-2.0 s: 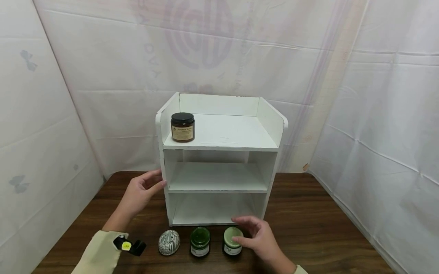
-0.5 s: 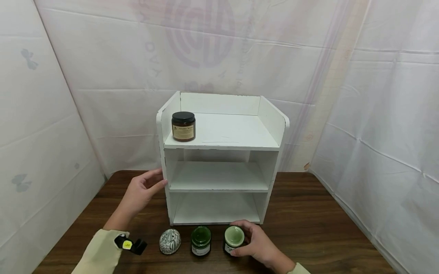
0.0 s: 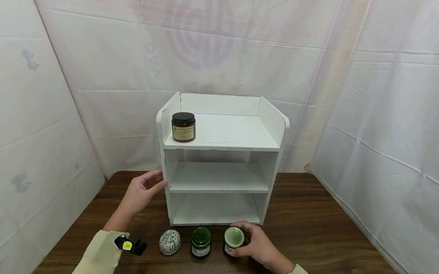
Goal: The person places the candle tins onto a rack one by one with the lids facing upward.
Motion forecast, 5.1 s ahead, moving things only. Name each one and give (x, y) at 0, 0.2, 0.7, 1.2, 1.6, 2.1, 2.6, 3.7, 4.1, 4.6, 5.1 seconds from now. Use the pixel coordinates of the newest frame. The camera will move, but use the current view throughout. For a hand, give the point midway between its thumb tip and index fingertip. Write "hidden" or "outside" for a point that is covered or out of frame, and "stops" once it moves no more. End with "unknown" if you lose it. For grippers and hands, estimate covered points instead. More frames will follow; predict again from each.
green candle jar with pale base and black lid: (234, 240) (234, 240) (235, 238) (236, 236) (234, 237) (233, 236) (233, 237) (233, 235) (235, 233) stops

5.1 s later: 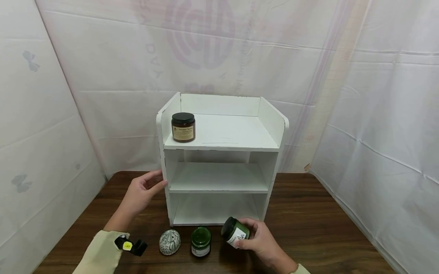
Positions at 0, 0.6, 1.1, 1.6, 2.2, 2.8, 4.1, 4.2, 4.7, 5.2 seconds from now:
green candle jar with pale base and black lid: (235, 232) (236, 231) (235, 232) (235, 231) (234, 232) (234, 231) (236, 226) (236, 225) (237, 221) (239, 214)
right hand: (228, 235) (228, 232) (229, 232) (228, 231) (227, 231) (227, 231) (229, 227) (230, 226) (231, 221) (232, 214)

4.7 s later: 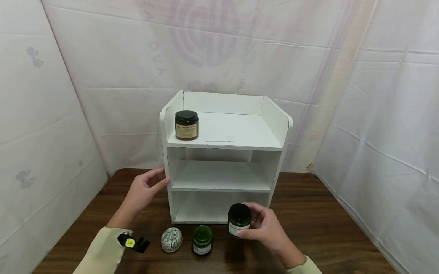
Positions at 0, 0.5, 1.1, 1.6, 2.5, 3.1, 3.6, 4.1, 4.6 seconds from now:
green candle jar with pale base and black lid: (239, 220) (241, 213) (240, 206) (240, 201) (236, 190) (233, 184) (231, 176) (230, 171) (228, 165)
right hand: (233, 220) (234, 213) (234, 205) (234, 201) (230, 190) (225, 183) (224, 175) (223, 170) (221, 165)

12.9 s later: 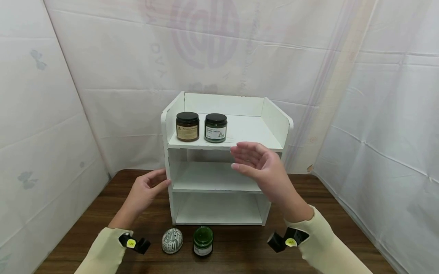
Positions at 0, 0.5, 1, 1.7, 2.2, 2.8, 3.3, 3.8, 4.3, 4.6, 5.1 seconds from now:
right hand: (230, 157) (224, 176) (219, 193) (208, 216) (204, 224) (201, 232) (199, 235) (197, 237) (196, 238) stops

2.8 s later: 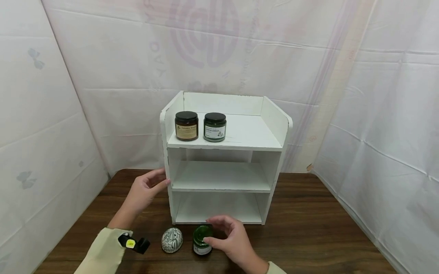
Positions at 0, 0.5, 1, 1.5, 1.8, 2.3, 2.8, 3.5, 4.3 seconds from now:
right hand: (200, 231) (199, 234) (197, 236) (195, 237) stops

